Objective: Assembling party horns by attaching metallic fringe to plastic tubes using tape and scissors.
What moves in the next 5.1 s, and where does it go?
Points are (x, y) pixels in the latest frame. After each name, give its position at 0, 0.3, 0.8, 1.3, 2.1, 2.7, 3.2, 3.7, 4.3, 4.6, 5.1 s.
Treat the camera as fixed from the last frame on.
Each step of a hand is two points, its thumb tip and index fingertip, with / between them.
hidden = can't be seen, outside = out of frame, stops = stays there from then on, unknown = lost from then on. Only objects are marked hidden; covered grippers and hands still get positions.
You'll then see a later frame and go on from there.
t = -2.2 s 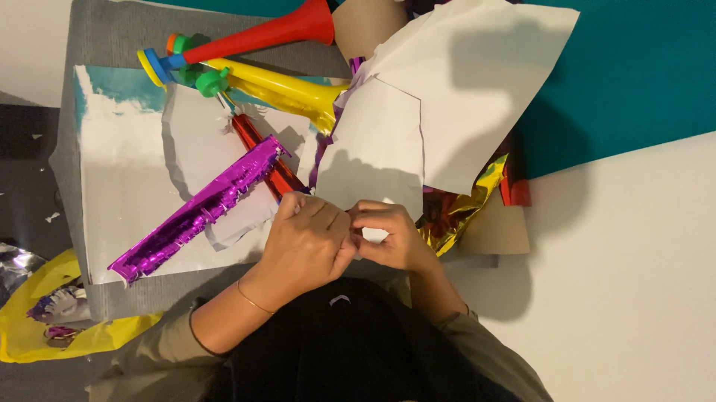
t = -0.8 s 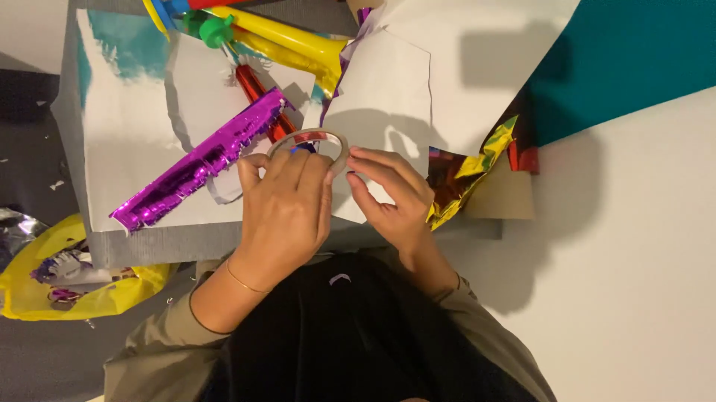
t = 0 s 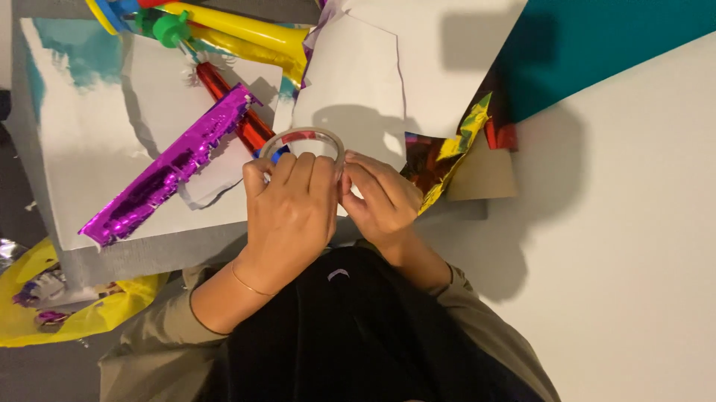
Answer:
clear tape roll: (301, 160) (318, 159) (318, 180) (318, 201) (352, 187) (342, 182) (351, 188) (349, 178) (340, 172) (345, 177) (346, 190)
black-handled scissors: hidden hidden hidden hidden hidden hidden hidden (402, 159) (427, 169) (419, 200) (387, 191)
left hand: (328, 170)/(324, 180) (344, 168)/(337, 174) (305, 162)/(311, 176) (306, 179)/(315, 198) (359, 199)/(353, 159) (352, 184)/(349, 161) (362, 184)/(368, 177) (368, 178)/(376, 164) (353, 167)/(360, 159) (360, 172)/(368, 157) (368, 186)/(380, 172)
right hand: (349, 162)/(343, 168) (363, 160)/(358, 168) (337, 166)/(318, 169) (334, 188)/(317, 193) (363, 176)/(361, 177) (359, 167)/(357, 165) (376, 168)/(373, 167) (408, 171)/(409, 166) (429, 184)/(433, 165) (414, 218)/(416, 184) (396, 206)/(391, 178)

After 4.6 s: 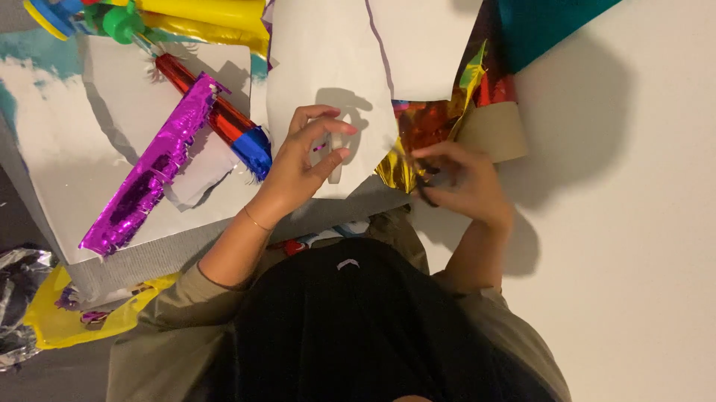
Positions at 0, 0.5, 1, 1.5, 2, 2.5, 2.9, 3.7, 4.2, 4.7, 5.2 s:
clear tape roll: (336, 155) (338, 169) (312, 160) (306, 168) stops
black-handled scissors: (416, 170) (381, 164) (347, 136) (317, 138) (319, 134) (321, 131) (321, 131) hidden hidden hidden hidden
purple metallic fringe strip: (152, 165) (152, 165) (152, 165) (152, 165) (152, 165) (152, 188) (146, 189) (215, 177) (204, 178) (209, 180) (224, 189)
red foil party horn with green mouthpiece: (189, 85) (189, 85) (189, 85) (189, 85) (189, 85) (189, 85) (167, 89) (173, 131) (168, 145) (167, 152) (170, 161)
white sheet with curved silver edge: (129, 106) (129, 106) (129, 106) (129, 106) (129, 106) (129, 106) (96, 105) (222, 92) (249, 68) (250, 62) (257, 58)
left hand: (345, 150)/(351, 133) (354, 165)/(364, 148) (307, 150)/(298, 103) (227, 167)/(233, 119) (219, 164)/(235, 132) (200, 92)/(189, 114) (174, 96)/(168, 100) (218, 153)/(185, 115) (213, 161)/(176, 142) (216, 163)/(177, 149) (216, 169)/(179, 166)
right hand: (411, 192)/(409, 154) (390, 181)/(381, 151) (350, 161)/(354, 135) (298, 127)/(296, 114) (223, 134)/(214, 135) (195, 93)/(188, 21) (179, 107)/(183, 28) (225, 142)/(245, 75) (221, 156)/(223, 143) (205, 145)/(207, 138) (209, 153)/(212, 130)

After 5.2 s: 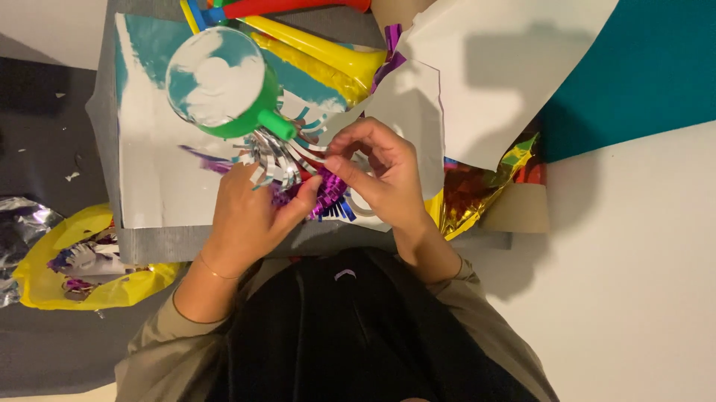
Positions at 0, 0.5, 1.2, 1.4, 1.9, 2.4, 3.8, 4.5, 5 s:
purple metallic fringe strip: (315, 193) (331, 204) (341, 196) (343, 191) (347, 183) (333, 163) (371, 195) (363, 189) (372, 175)
red foil party horn with green mouthpiece: (296, 160) (311, 166) (322, 153) (327, 149) (331, 146) (314, 111) (326, 148) (322, 135) (310, 108)
white sheet with curved silver edge: (397, 103) (393, 114) hidden hidden hidden (331, 201) (317, 245) (312, 234) (307, 228)
left hand: (328, 176)/(296, 165) (326, 197)/(322, 154) (334, 198)/(330, 160) (339, 194)/(332, 148) (347, 185)/(340, 141) (339, 155)/(315, 93) (330, 187)/(329, 161) (349, 171)/(333, 162) (349, 154)/(326, 128)
right hand: (327, 162)/(334, 145) (338, 174)/(340, 157) (353, 163)/(347, 151) (356, 152)/(360, 149) (361, 141)/(364, 143) (340, 190)/(356, 134) (439, 256)/(387, 210) (389, 190)/(342, 173) (401, 99)/(345, 103)

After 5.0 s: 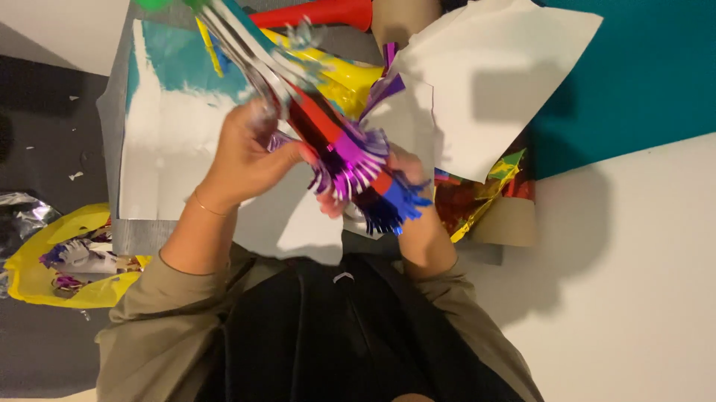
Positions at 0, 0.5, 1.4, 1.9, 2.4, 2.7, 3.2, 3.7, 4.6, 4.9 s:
clear tape roll: hidden (361, 200) (361, 200) (361, 200) (361, 200) (358, 192) (365, 186) (358, 188) (369, 200) (378, 201)
black-handled scissors: hidden (377, 184) (377, 184) (373, 182) (414, 175) (431, 175) (382, 191) (382, 174) stops
purple metallic fringe strip: (347, 163) (238, 116) (280, 169) (266, 162) (257, 162) stops
red foil party horn with green mouthpiece: (304, 114) (193, 33) (272, 120) (279, 123) (286, 115) stops
white sheet with curved silver edge: (293, 223) (258, 200) stops
left hand: (337, 156)/(317, 131) (232, 74)/(202, 36) (280, 136)/(259, 134) (276, 128)/(269, 129) (297, 153)/(306, 147) (367, 214)/(367, 208) (361, 222)/(355, 216) (350, 218)/(344, 213) (366, 242)/(367, 215) (366, 223)/(374, 222)
right hand: (392, 112)/(339, 114) (400, 105)/(391, 86) (394, 195)/(391, 195) (376, 199)/(383, 177) (415, 194)/(420, 177) (427, 196)/(443, 179) (377, 199)/(377, 191) (373, 213)/(369, 213) (380, 184)/(376, 190) (396, 183)/(396, 183)

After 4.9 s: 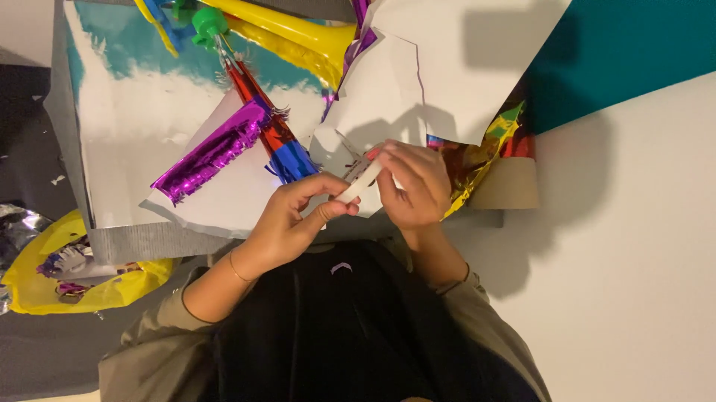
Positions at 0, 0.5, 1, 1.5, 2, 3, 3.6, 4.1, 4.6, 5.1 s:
clear tape roll: (360, 180) (348, 161) (336, 181) (332, 179) (330, 147) (322, 161) (315, 191) (312, 188) (317, 188) (317, 173)
left hand: (351, 205)/(359, 202) (344, 201)/(347, 194) (322, 196)/(338, 196) (325, 196)/(327, 204) (349, 193)/(354, 182) (345, 197)/(342, 193) (308, 213)/(312, 225) (307, 212)/(313, 223) (315, 213)/(319, 223) (313, 196)/(320, 207)
right hand: (380, 155)/(379, 156) (357, 191)/(347, 197) (356, 195)/(342, 199) (364, 190)/(341, 197) (374, 160)/(351, 125) (357, 180)/(339, 198) (348, 216)/(334, 215) (351, 201)/(332, 207) (357, 200)/(337, 209) (358, 184)/(338, 196)

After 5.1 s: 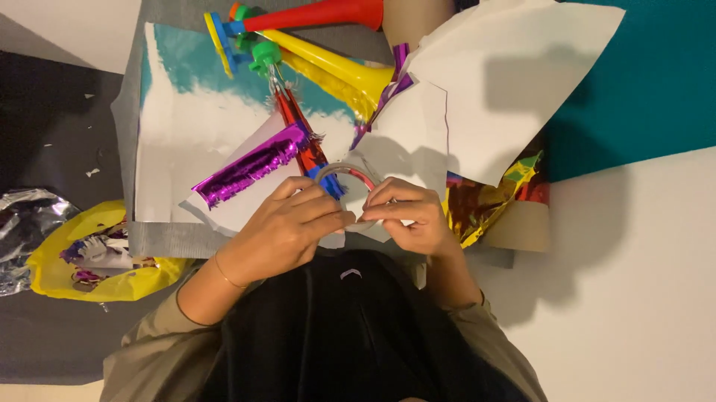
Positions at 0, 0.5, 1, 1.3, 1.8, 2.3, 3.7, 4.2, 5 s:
clear tape roll: (346, 197) (349, 181) (344, 180) (351, 186) (369, 200) (382, 237) (370, 233) (363, 229) (366, 222)
black-handled scissors: (377, 181) (377, 181) (377, 181) (377, 181) (377, 181) (377, 181) (381, 186) (408, 221) (407, 215)
left hand: (339, 217)/(344, 228) (339, 205)/(345, 215) (345, 212)/(356, 213) (357, 218)/(361, 217) (361, 222)/(367, 223) (361, 227)/(367, 237) (370, 212)/(372, 213) (369, 209)/(366, 211) (375, 202)/(373, 203)
right hand: (380, 211)/(361, 219) (384, 198)/(369, 181) (383, 199)/(386, 194) (389, 197)/(392, 200) (401, 219)/(405, 219) (408, 231)/(404, 239) (384, 202)/(392, 187) (412, 240)/(408, 211) (411, 226)/(404, 209)

